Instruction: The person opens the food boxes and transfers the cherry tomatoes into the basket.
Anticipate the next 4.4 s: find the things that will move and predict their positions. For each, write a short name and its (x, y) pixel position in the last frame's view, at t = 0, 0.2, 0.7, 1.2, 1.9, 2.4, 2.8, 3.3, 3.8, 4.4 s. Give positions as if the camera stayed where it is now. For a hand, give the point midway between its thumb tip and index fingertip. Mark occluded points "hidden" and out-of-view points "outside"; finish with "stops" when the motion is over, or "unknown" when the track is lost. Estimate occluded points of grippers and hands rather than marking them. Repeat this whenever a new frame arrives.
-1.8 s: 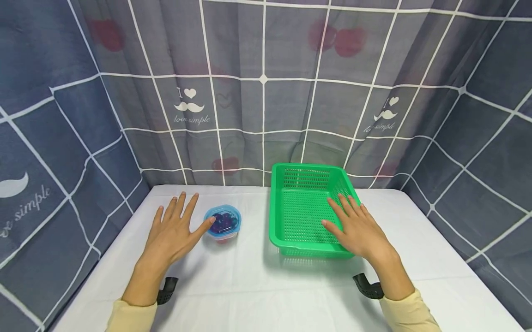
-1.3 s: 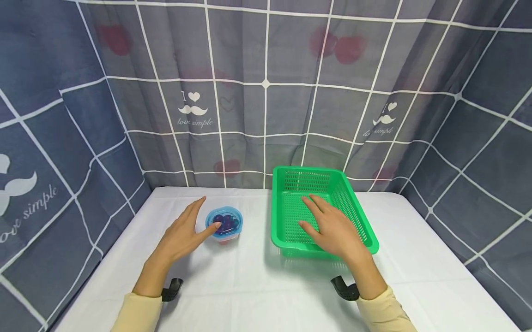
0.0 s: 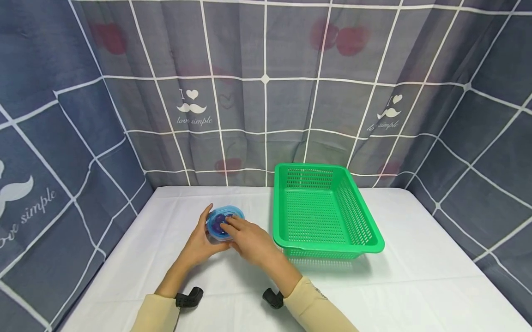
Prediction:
blue plastic lid: (225, 222) (225, 222) (226, 222) (226, 221) (225, 218) (224, 217) (227, 216) (228, 221) (228, 240) (227, 270)
right hand: (222, 237) (224, 237) (227, 235) (227, 236) (226, 233) (229, 224) (232, 219) (237, 220) (235, 241) (235, 275)

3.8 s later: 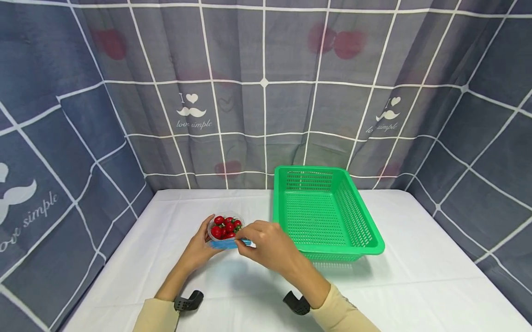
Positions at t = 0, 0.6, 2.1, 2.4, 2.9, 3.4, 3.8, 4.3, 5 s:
blue plastic lid: (228, 243) (227, 272) (232, 289) stops
right hand: (235, 243) (235, 277) (232, 271) (231, 254) (227, 233) (220, 226) (218, 230) (214, 234) (212, 233)

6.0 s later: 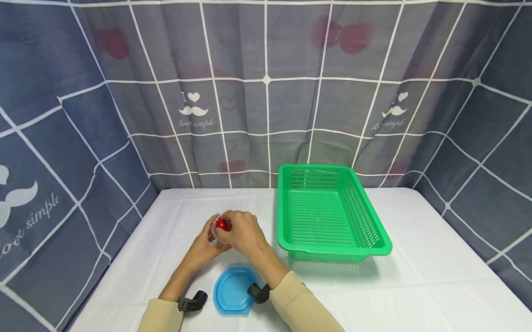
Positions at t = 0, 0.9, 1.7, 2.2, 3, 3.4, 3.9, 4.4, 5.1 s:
red cherry tomato: (221, 223) (244, 201) (286, 192) (294, 201) (310, 212) (319, 217) stops
right hand: (216, 226) (239, 202) (283, 193) (291, 204) (285, 206) (274, 204) (254, 209) (232, 218) (228, 230)

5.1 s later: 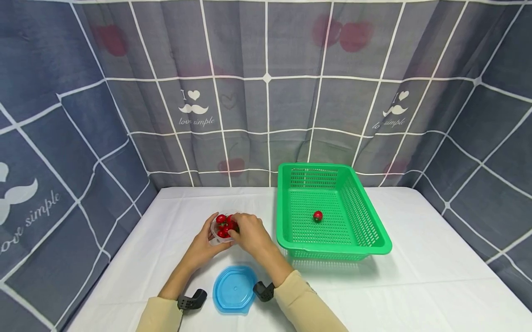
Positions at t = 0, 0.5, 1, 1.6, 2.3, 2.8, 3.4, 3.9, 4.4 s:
red cherry tomato: hidden hidden (229, 222) (242, 204) (271, 190) (289, 190) (298, 194) (293, 224) (293, 224)
right hand: (227, 229) (229, 228) (225, 225) (237, 206) (267, 192) (287, 190) (296, 194) (292, 194) (272, 197)

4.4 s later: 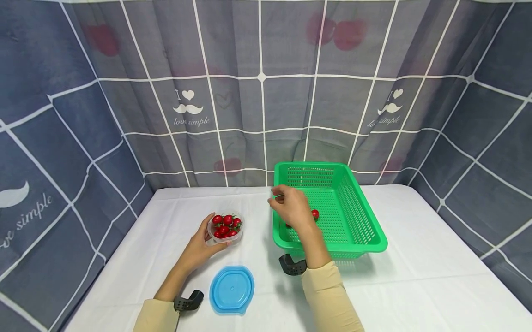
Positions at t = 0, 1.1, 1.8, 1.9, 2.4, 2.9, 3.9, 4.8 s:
right hand: (268, 197) (233, 211) (221, 222) (219, 223) (215, 227) (211, 231) (213, 236) (214, 236)

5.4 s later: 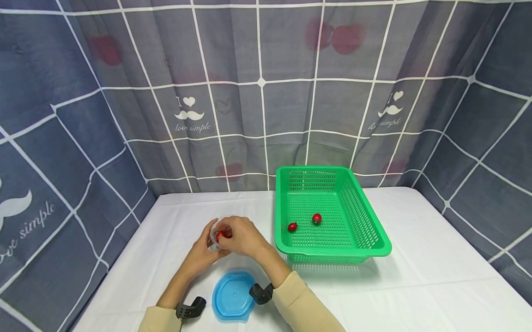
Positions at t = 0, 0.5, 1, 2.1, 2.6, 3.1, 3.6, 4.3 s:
red cherry tomato: (222, 235) (222, 224) (232, 210) (291, 190) (303, 193) (294, 238) stops
right hand: (215, 238) (215, 226) (227, 212) (288, 188) (301, 190) (302, 193) (278, 194) (235, 213)

